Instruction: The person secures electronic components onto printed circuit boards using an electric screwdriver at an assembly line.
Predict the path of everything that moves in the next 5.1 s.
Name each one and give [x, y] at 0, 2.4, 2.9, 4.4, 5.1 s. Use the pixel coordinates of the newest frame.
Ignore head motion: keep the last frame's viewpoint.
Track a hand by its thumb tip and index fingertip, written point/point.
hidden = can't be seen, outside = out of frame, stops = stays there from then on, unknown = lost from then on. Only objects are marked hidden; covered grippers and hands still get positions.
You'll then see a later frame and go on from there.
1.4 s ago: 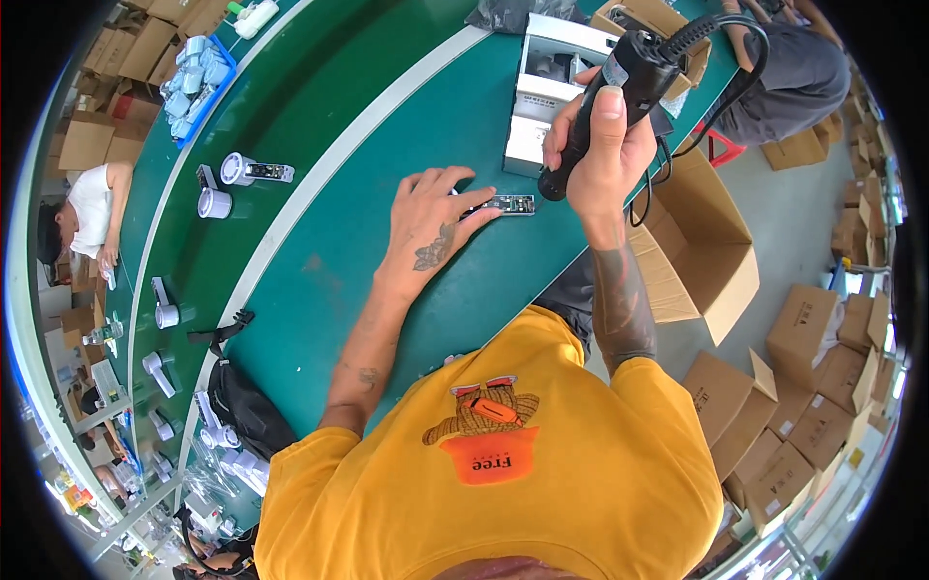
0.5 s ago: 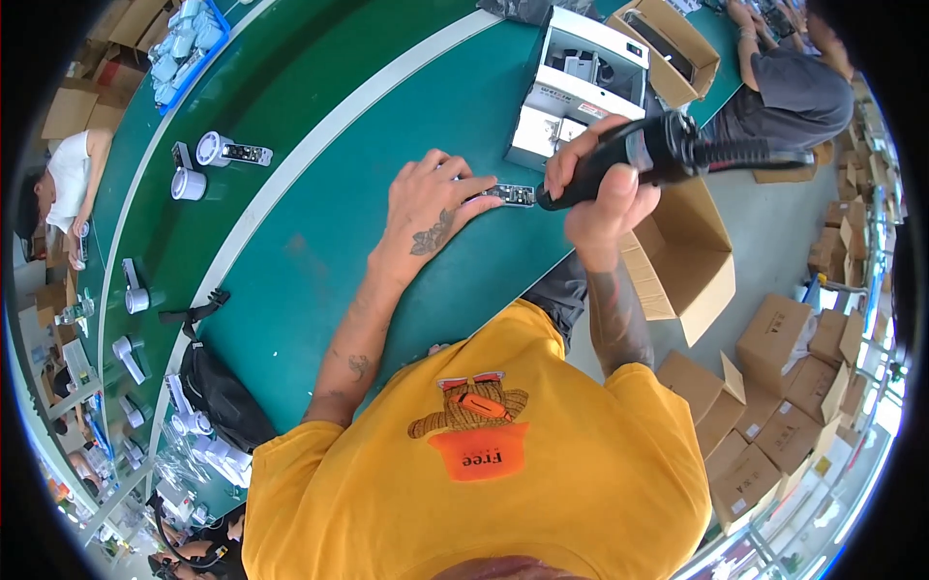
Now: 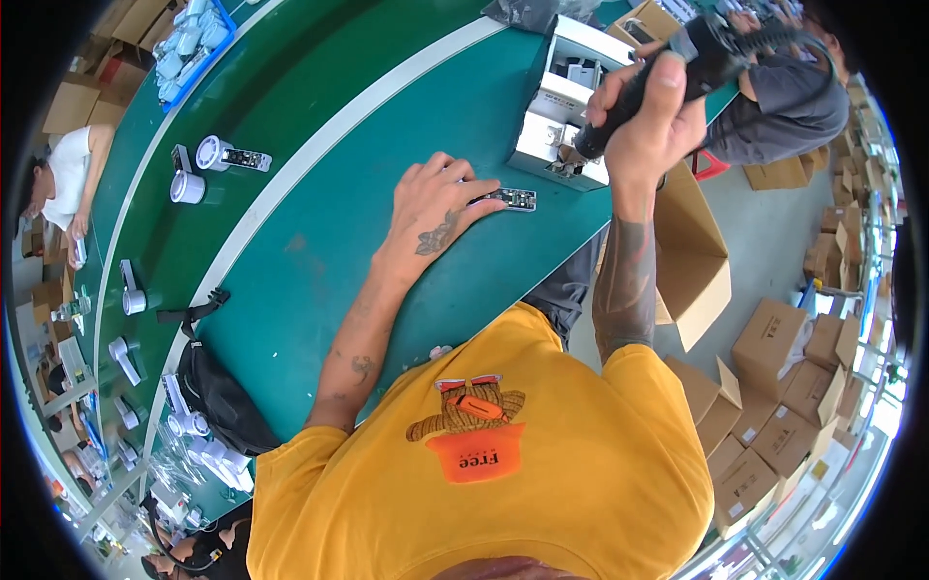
black electric screwdriver: [656, 84] [603, 82] [595, 93] [559, 57] [578, 64]
lavender handheld fan with exposed circuit board: [493, 197] [491, 171] [490, 165] [498, 151] [501, 149]
left hand: [498, 208]/[492, 186] [496, 181]/[489, 165] [494, 174]/[487, 158] [484, 171]/[484, 126] [487, 167]/[487, 127]
right hand: [668, 60]/[634, 52] [631, 64]/[590, 59] [602, 83]/[577, 76] [571, 38]/[536, 43] [575, 56]/[563, 43]

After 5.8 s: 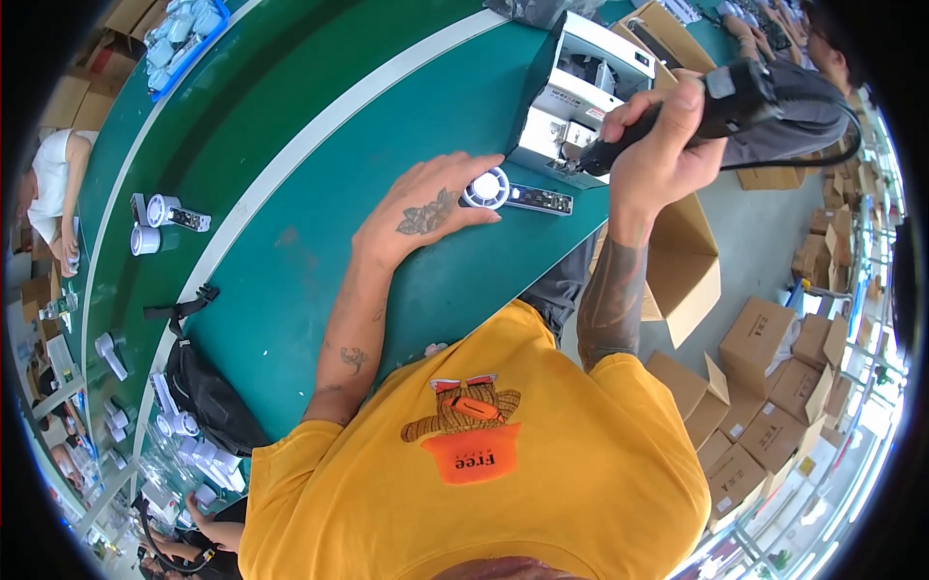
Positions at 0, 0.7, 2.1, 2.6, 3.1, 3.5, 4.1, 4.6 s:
black electric screwdriver: [679, 116] [659, 121] [727, 97] [750, 138] [716, 96] [696, 129] [702, 64] [667, 77]
lavender handheld fan with exposed circuit board: [514, 194] [582, 180] [582, 180] [582, 180] [582, 180] [582, 180] [582, 180] [553, 151]
left hand: [493, 216]/[494, 160] [532, 168]/[502, 110] [579, 150]/[541, 103] [581, 148]/[542, 99] [582, 144]/[550, 95] [582, 139]/[548, 92] [554, 128]/[518, 79] [521, 143]/[500, 112]
right hand: [685, 81]/[675, 78] [699, 115]/[634, 75] [751, 77]/[710, 57] [771, 152]/[734, 75] [740, 83]/[702, 54] [731, 122]/[681, 89] [687, 32]/[675, 32] [669, 46]/[650, 39]

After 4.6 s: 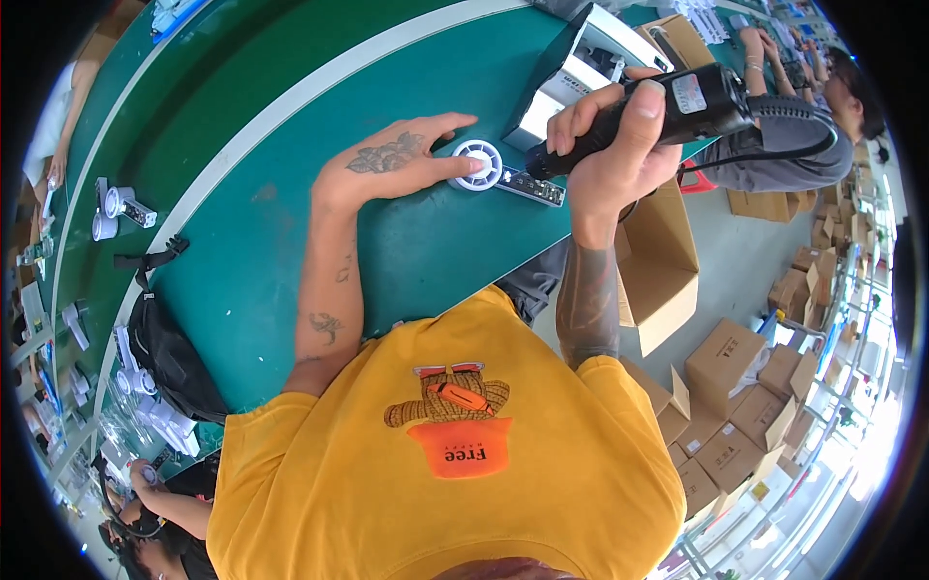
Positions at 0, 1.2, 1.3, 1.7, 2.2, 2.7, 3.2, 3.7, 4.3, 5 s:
black electric screwdriver: [636, 119] [572, 210] [569, 202] [573, 202] [632, 220] [561, 215] [567, 197] [583, 206] [586, 209] [590, 212]
lavender handheld fan with exposed circuit board: [505, 175] [208, 100] [159, 105] [139, 137] stops
lavender handheld fan with exposed circuit board: [128, 206] [128, 206] [128, 206] [128, 206] [202, 149] [430, 168] [442, 161] [453, 160] [453, 166] [465, 173]
left hand: [475, 162]/[464, 124] [246, 118]/[226, 100] [205, 102]/[184, 101] [150, 127]/[133, 144] [191, 134]/[182, 126] [426, 116]/[412, 115] [403, 111]/[415, 108] [416, 104]/[431, 102] [415, 101]/[427, 101] [415, 102]/[434, 94]
right hand: [644, 85]/[627, 72] [635, 180]/[590, 152] [620, 166]/[581, 150] [631, 182]/[589, 155] [683, 211]/[631, 172] [608, 193]/[579, 168] [588, 176]/[561, 153] [614, 183]/[586, 159] unknown

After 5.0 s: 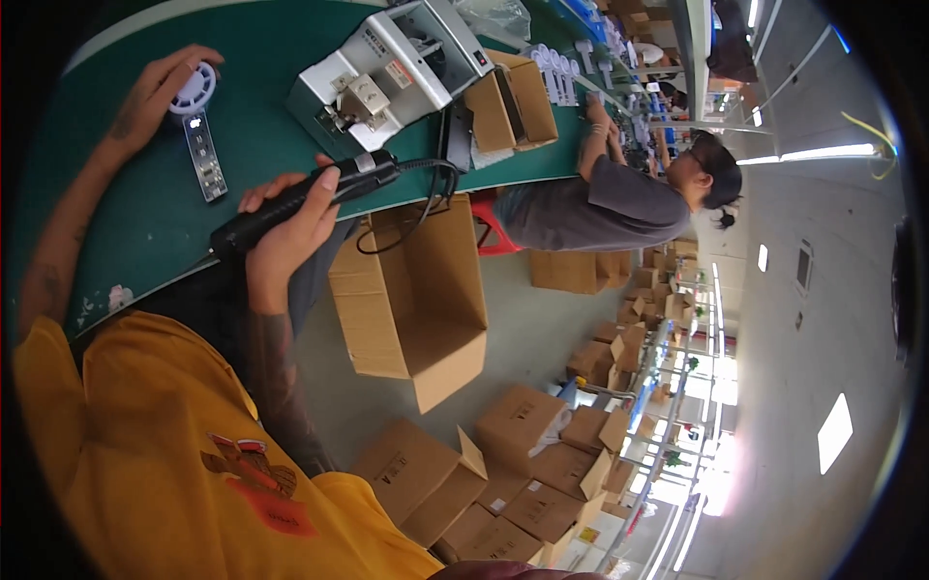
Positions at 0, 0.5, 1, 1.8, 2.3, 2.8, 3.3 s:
black electric screwdriver: [302, 202] [308, 193] [315, 209] [313, 194] [427, 209] [497, 55] [460, 57]
lavender handheld fan with exposed circuit board: [197, 123] [213, 111] [213, 111] [213, 111] [208, 126] [238, 118] [235, 115]
left hand: [201, 59]/[219, 64] [214, 25]/[247, 41] unknown
right hand: [341, 175]/[324, 156] [341, 173]/[320, 154] [331, 193]/[321, 173] [340, 182]/[321, 163] [497, 241]/[468, 164] [533, 23]/[537, 39] [525, 19]/[497, 40]

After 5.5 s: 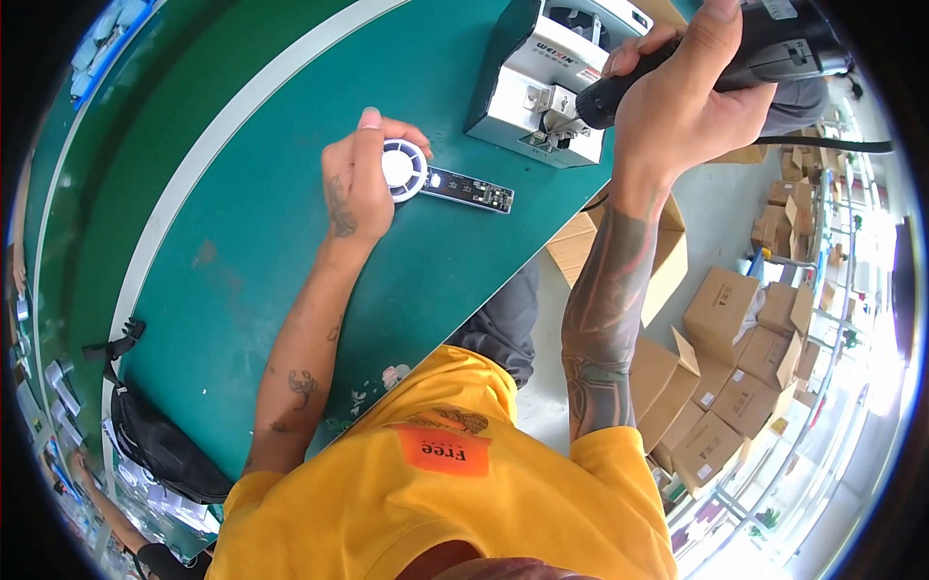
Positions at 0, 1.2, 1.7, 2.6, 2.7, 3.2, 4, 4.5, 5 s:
black electric screwdriver: [704, 61] [661, 96] [664, 116] [696, 192] [693, 104] [685, 104] [725, 95] [651, 107] [582, 89]
lavender handheld fan with exposed circuit board: [437, 181] [437, 182] [437, 180] [446, 181] [474, 181] stops
left hand: [369, 112]/[421, 145] [375, 106]/[425, 144] [374, 106]/[424, 142] [383, 115]/[433, 146] [420, 112]/[461, 148] stops
right hand: outside [671, 38]/[646, 58] [696, 71]/[661, 61] [771, 203]/[716, 115] [800, 78]/[700, 48] [766, 17]/[710, 7] [837, 99]/[763, 53] [755, 66]/[651, 47] outside

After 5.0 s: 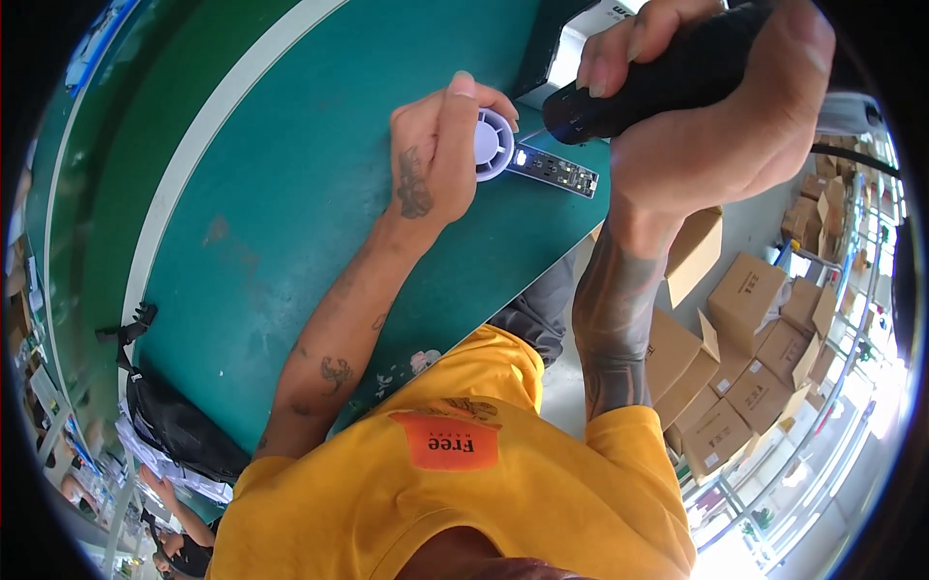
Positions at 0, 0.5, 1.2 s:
black electric screwdriver: [682, 75] [704, 83] [776, 76]

